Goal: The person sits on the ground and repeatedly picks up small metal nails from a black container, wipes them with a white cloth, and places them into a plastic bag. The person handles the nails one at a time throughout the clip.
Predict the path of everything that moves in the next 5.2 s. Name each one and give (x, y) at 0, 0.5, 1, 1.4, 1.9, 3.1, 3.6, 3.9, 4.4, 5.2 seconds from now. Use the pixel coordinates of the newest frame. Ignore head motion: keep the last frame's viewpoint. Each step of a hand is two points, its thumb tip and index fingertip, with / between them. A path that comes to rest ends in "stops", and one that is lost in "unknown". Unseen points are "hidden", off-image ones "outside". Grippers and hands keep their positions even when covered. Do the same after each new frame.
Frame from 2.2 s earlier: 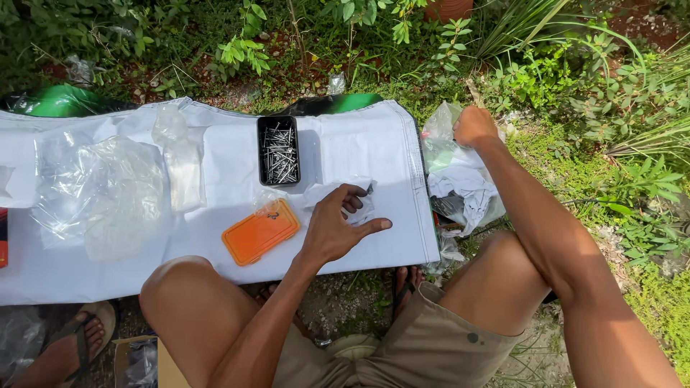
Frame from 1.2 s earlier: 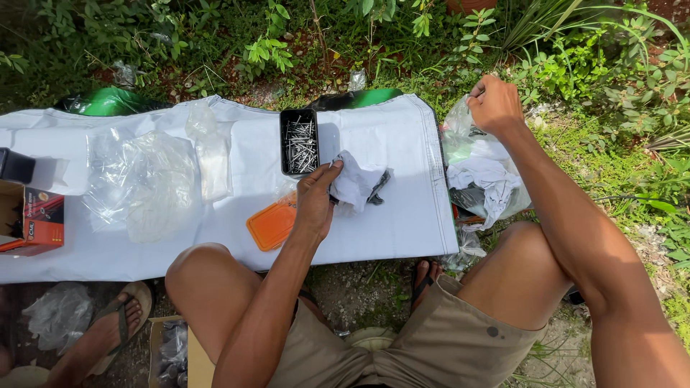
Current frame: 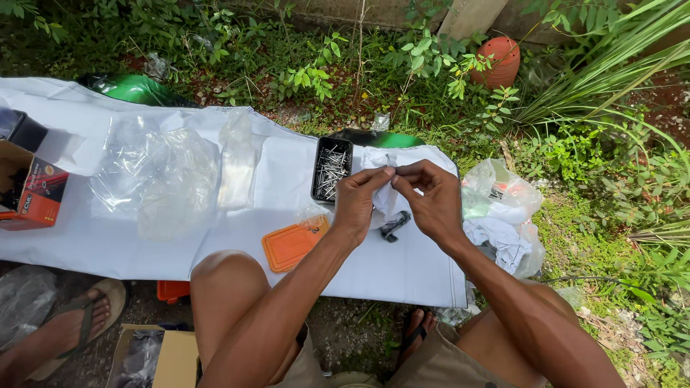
white wiping cloth: (381, 183) (377, 196) stops
small metal nail: (388, 163) (385, 178) (386, 176) (387, 180) (391, 176) (384, 178) (387, 177) (386, 177) (387, 175) (386, 166)
left hand: (392, 170)/(391, 168) (389, 169)/(384, 168) (395, 178)/(389, 180) (388, 167)/(384, 167) (396, 172)/(394, 169) (392, 173)/(383, 181) (396, 177)/(389, 180) (391, 171)/(387, 171) (392, 172)/(387, 174) (396, 172)/(392, 174)
right hand: (393, 178)/(394, 170) (388, 188)/(407, 169) (392, 187)/(408, 170) (389, 190)/(405, 175) (393, 189)/(409, 176) (388, 191)/(407, 183) (389, 187)/(408, 178) (389, 187)/(407, 174) (394, 183)/(409, 175) (403, 176)/(415, 166)

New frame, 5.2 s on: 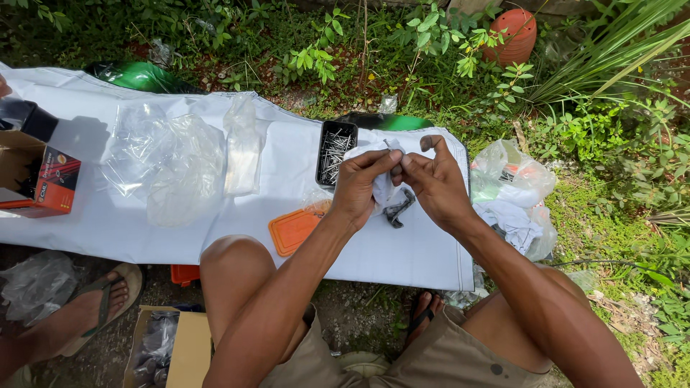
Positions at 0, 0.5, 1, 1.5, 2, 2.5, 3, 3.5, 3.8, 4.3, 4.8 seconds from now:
white wiping cloth: (383, 183) (383, 185) (381, 185) (378, 167) (375, 169) (379, 174) (381, 175) (392, 189) stops
small metal nail: (389, 148) (391, 150) (390, 151) (402, 168) (400, 167) (405, 157) (426, 142) (406, 158) (402, 159) (400, 160) (408, 147)
left hand: (399, 154)/(396, 157) (400, 152)/(396, 153) (399, 152)/(391, 152) (404, 169)/(402, 171) (402, 167)/(401, 170) (403, 167)/(400, 168) (402, 171)/(398, 175) (405, 164)/(407, 161) (404, 163)/(402, 160) (408, 166)/(405, 163) (406, 169)/(404, 167)
right hand: (407, 158)/(419, 147) (406, 159)/(414, 147) (410, 154)/(417, 147) (399, 159)/(415, 142) (398, 157)/(414, 145) (407, 141)/(428, 130) (435, 121)/(456, 112) (402, 150)/(414, 137) (400, 150)/(412, 136) (399, 152)/(414, 138) (414, 128)/(427, 121)

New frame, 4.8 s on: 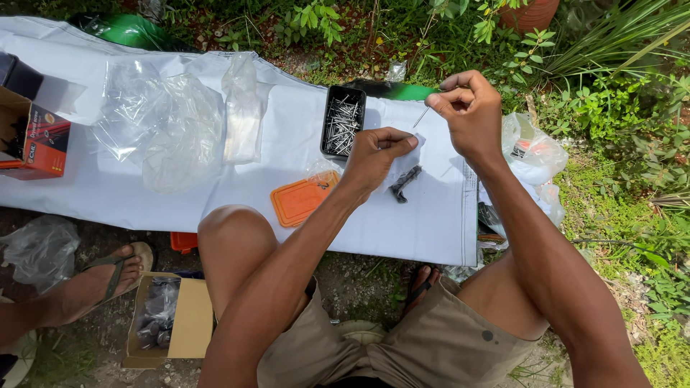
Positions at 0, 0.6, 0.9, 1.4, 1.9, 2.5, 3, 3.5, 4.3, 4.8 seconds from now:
white wiping cloth: (401, 162) (397, 180) (395, 173) (396, 172) (403, 160) (410, 157) (403, 160) (401, 157) (431, 156) (417, 151)
small metal nail: hidden hidden hidden hidden hidden hidden hidden (548, 101) (455, 127) (430, 119)
left hand: (419, 140)/(416, 138) (402, 158)/(403, 162) (401, 147)/(402, 154) (399, 160)/(399, 160) (405, 148)/(410, 144) (414, 138)/(416, 136) (404, 142)/(406, 140) (400, 134)/(402, 132) (433, 126)/(441, 130) (429, 125)/(430, 116)
right hand: (430, 95)/(444, 88) (364, 108)/(364, 93) (437, 73)/(434, 64) (521, 144)/(523, 146) (507, 161)/(507, 156) (509, 159)/(506, 154) (513, 153)/(505, 150) (548, 115)/(539, 98) (455, 135)/(459, 117) (436, 123)/(438, 113)

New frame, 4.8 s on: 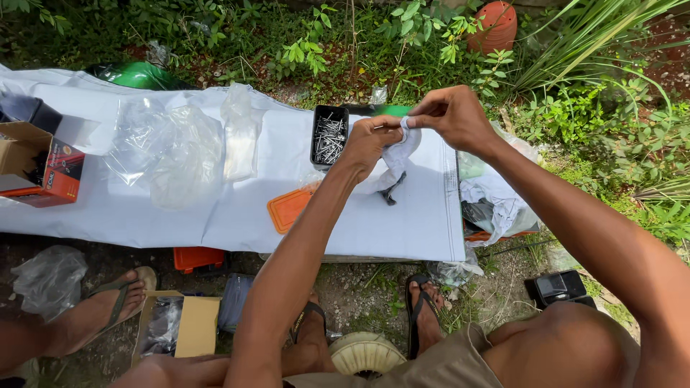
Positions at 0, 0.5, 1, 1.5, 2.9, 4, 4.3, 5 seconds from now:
small metal nail: (403, 123) (390, 110) (390, 119) (403, 122) (401, 119) (400, 117) (402, 113) (395, 119)
left hand: (404, 130)/(405, 123) (396, 117)/(396, 123) (395, 126)/(397, 125) (400, 129)/(404, 131) (399, 126)/(399, 124) (392, 124)/(399, 131) (394, 123)/(400, 127) (390, 127)/(396, 131)
right hand: (407, 124)/(408, 115) (394, 111)/(391, 108) (393, 115)/(390, 114) (407, 109)/(407, 115) (403, 107)/(407, 114) (402, 101)/(403, 106) (405, 98)/(405, 100) (397, 110)/(396, 110)

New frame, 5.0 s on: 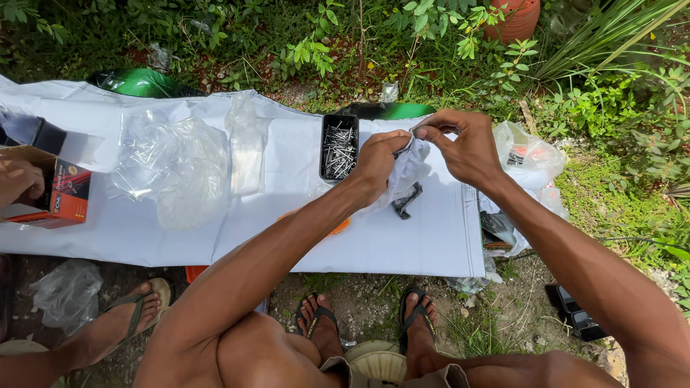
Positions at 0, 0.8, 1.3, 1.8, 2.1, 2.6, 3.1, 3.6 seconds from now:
white wiping cloth: (409, 164) (407, 167) (409, 170) (410, 170) (415, 166) (413, 164) (412, 160) (410, 142)
small metal nail: (412, 134) (421, 135) (421, 137) (423, 137) (419, 138) (426, 132) stops
left hand: (406, 139)/(413, 143) (423, 137)/(421, 139) (419, 141)/(418, 139) (420, 144)/(419, 143) (418, 146)/(416, 145) (418, 143)/(421, 141) (421, 140)/(423, 134) (420, 140)/(423, 129)
right hand: (415, 128)/(415, 128) (418, 125)/(423, 131) (419, 121)/(426, 133) (422, 122)/(429, 133) (419, 124)/(428, 137) (431, 112)/(439, 128) (433, 108)/(438, 126) (429, 116)/(428, 134)

